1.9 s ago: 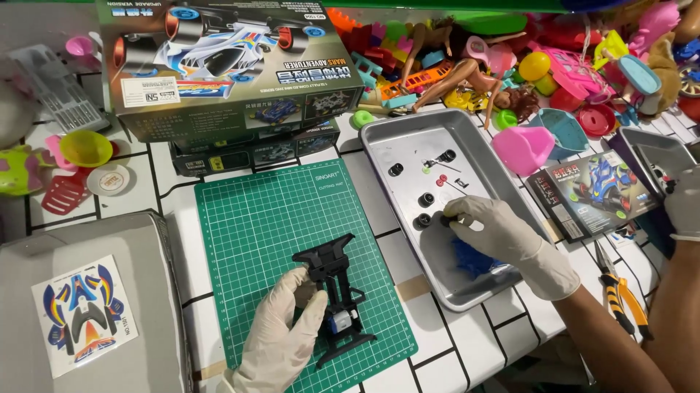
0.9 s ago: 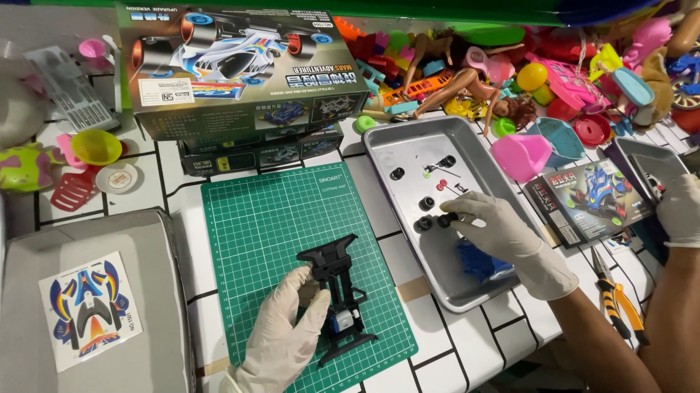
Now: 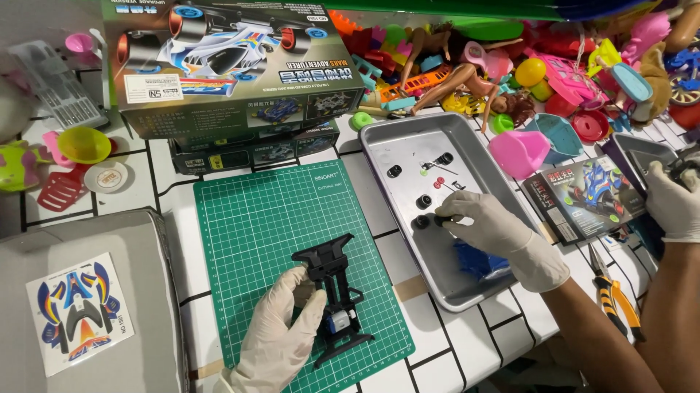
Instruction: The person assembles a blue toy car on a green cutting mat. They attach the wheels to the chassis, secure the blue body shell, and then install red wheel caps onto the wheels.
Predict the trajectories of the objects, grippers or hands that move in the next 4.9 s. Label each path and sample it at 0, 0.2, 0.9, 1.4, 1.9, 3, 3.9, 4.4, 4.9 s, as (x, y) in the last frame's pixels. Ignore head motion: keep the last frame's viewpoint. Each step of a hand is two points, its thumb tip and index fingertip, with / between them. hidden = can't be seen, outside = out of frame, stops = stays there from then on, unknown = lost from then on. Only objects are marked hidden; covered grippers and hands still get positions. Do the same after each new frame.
right hand: (445, 225)/(437, 215) (445, 226)/(437, 215) (452, 216)/(442, 214) (465, 224)/(458, 226) (448, 217)/(438, 217) (450, 219)/(442, 214) (410, 171)/(392, 163) (401, 171)/(389, 162) (423, 185)/(392, 168)

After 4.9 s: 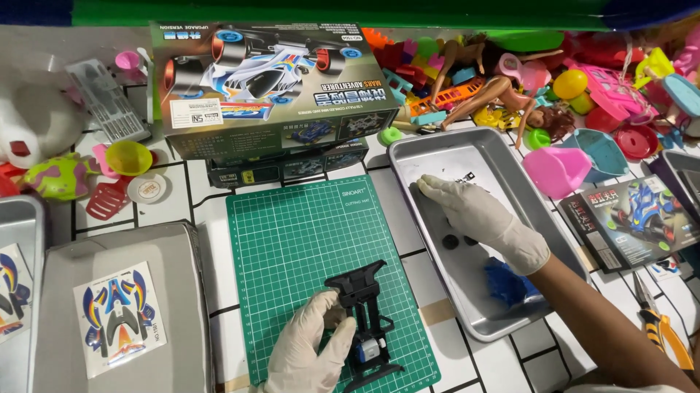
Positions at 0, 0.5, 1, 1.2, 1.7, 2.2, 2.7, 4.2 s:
black toy car chassis: (365, 324) (364, 324) (367, 326) (366, 325) (366, 327) (362, 336) (365, 327) (347, 311)
black toy wheel: (428, 193) (433, 200) (438, 208) (441, 210) stops
left hand: (351, 327)/(337, 292) (351, 325)/(343, 290) (356, 326)/(351, 291) (355, 326)/(352, 291) (352, 327)/(344, 295) (348, 329)/(349, 310) (348, 325)/(343, 295) (340, 318)/(319, 278)
right hand: (451, 203)/(420, 184) (451, 200)/(417, 183) (442, 214)/(426, 196) (444, 212)/(431, 207) (449, 204)/(441, 206) (448, 211)/(451, 221) (453, 207)/(437, 172) (479, 186)/(474, 181)

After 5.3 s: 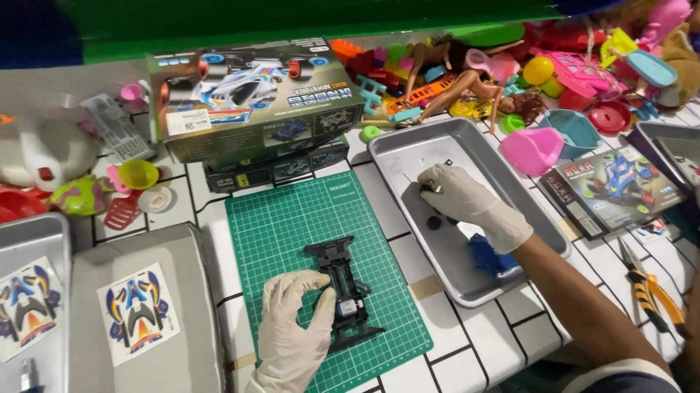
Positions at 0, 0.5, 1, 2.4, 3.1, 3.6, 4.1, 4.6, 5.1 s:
black toy car chassis: (342, 293) (342, 293) (342, 293) (342, 293) (326, 290) (319, 287) (310, 279) stops
black toy wheel: (427, 188) (330, 285) (322, 280) (330, 293) (371, 266) (368, 287) (364, 309) (360, 318) (349, 303)
thin metal axle: hidden hidden hidden hidden (373, 241) (348, 241) (349, 285) (343, 290) (334, 279)
left hand: (331, 295)/(327, 285) (334, 297)/(342, 284) (321, 288)/(330, 277) (332, 303)/(323, 288) (336, 294)/(314, 271) (364, 322)/(311, 260) (335, 289)/(295, 264) stops
right hand: (427, 193)/(420, 187) (339, 293)/(325, 266) (353, 289)/(347, 262) (367, 298)/(344, 281) (381, 248)/(353, 236) (378, 266)/(360, 243) (370, 314)/(356, 300) (369, 313)/(353, 309) (358, 303)/(347, 292)

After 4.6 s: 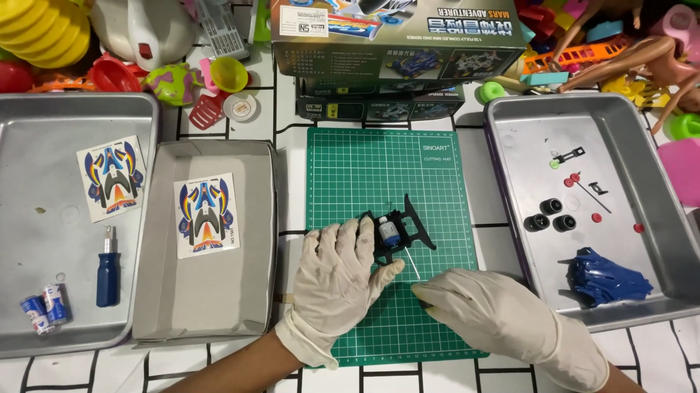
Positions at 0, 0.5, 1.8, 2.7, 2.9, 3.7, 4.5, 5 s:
black toy car chassis: (374, 238) (372, 240) (375, 244) (372, 244) (372, 243) (377, 243) (388, 244) (386, 246)
black toy wheel: (424, 301) (414, 280) (414, 273) (414, 273) (414, 273) hidden (427, 266) (427, 265)
thin metal axle: (412, 264) (405, 248) (406, 254) (406, 254) (406, 254) hidden (411, 244) (412, 248)
small green gear: (553, 164) (553, 164) (560, 163) (396, 220) (395, 219) hidden (400, 221) hidden
left hand: (404, 263)/(366, 219) (404, 265)/(367, 221) (410, 273)/(373, 217) (404, 270)/(373, 224) (405, 270)/(373, 222) (405, 265)/(399, 215) (412, 276)/(391, 199) (414, 272)/(395, 219)
right hand: (436, 299)/(420, 290) (423, 282)/(416, 268) (564, 166)/(556, 156) (402, 224)/(396, 219) (397, 220)/(394, 221) (421, 277)/(418, 261) (432, 270)/(434, 261) (422, 274)/(437, 257)

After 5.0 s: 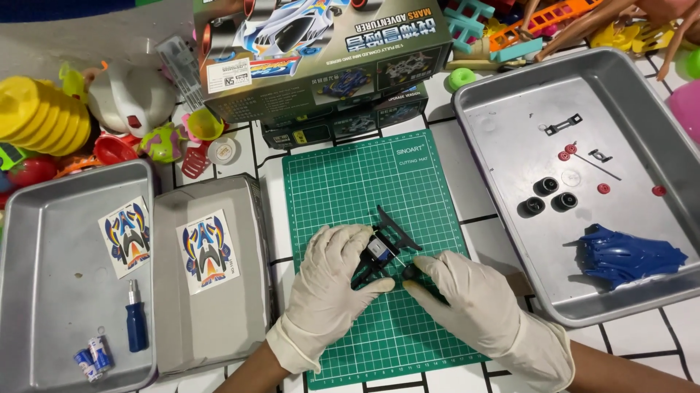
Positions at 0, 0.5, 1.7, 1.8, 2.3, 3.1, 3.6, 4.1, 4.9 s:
black toy car chassis: (366, 260) (367, 259) (369, 259) (369, 260) (362, 277) (362, 282) (363, 275) (371, 281) (373, 292)
black toy wheel: (412, 272) (411, 267) (414, 259) (413, 262) (396, 314) (392, 305) (387, 302) (399, 305) (396, 322)
black toy wheel: (532, 206) (532, 206) (532, 206) (532, 206) (532, 206) (532, 206) (532, 206) (520, 189) (410, 262)
thin metal axle: (395, 257) (393, 254) (392, 247) (392, 248) (391, 287) (388, 284) (388, 275) (402, 282) (401, 293)
small green gear: hidden hidden hidden hidden hidden hidden hidden (398, 266) (399, 283)
left hand: (397, 281)/(372, 232) (394, 283)/(370, 230) (400, 276)/(370, 229) (397, 277)/(370, 230) (400, 340)/(380, 239) (404, 323)/(389, 260) (402, 318)/(361, 234) (407, 315)/(374, 241) (417, 321)/(377, 254)
right hand: (407, 282)/(418, 263) (406, 277)/(422, 272) (417, 273)/(428, 261) (412, 274)/(427, 266) (395, 322)/(395, 247) (397, 314)/(401, 231) (427, 288)/(431, 224) (519, 199)/(516, 166) (415, 266)/(406, 257)

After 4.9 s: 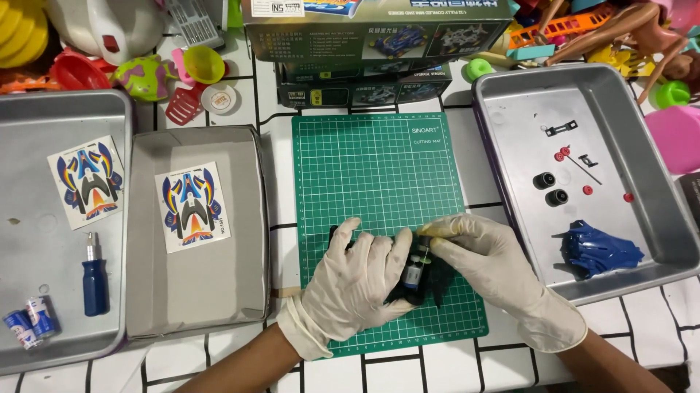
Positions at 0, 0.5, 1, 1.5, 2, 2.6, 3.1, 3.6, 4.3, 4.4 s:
black toy car chassis: (394, 267) (393, 268) (392, 268) (390, 269) (386, 265) (393, 273) (394, 272) (383, 260) (396, 250) (400, 244)
black toy wheel: (413, 298) (413, 299) (413, 300) (412, 300) (412, 296) (421, 304) (423, 302) (409, 288) (417, 285) (413, 281)
black toy wheel: (424, 241) (423, 243) (421, 242) (416, 245) (410, 239) (418, 249) (422, 248) (409, 235) (434, 238) (440, 239)
black toy wheel: (557, 198) (557, 198) (557, 198) (557, 198) (557, 198) (557, 198) (557, 198) (557, 198) (580, 188) (603, 177)
small green gear: (422, 260) (422, 260) (420, 260) (417, 260) (413, 252) (422, 261) (423, 256) (410, 246) (430, 247) (434, 246)
left hand: (434, 298)/(404, 229) (431, 301)/(402, 229) (428, 306)/(402, 228) (422, 309)/(402, 228) (404, 300)/(392, 224) (406, 307)/(405, 238) (409, 308)/(408, 232) (408, 301)/(384, 226) (374, 261)/(392, 217) (341, 235)/(386, 202)
right hand: (435, 245)/(426, 236) (433, 249)/(425, 234) (433, 246)/(425, 236) (428, 248)/(420, 241) (400, 304)/(411, 221) (410, 295)/(415, 239) (410, 293)/(419, 238) (431, 320)/(452, 213) (577, 194)/(583, 168) (597, 184)/(598, 167)

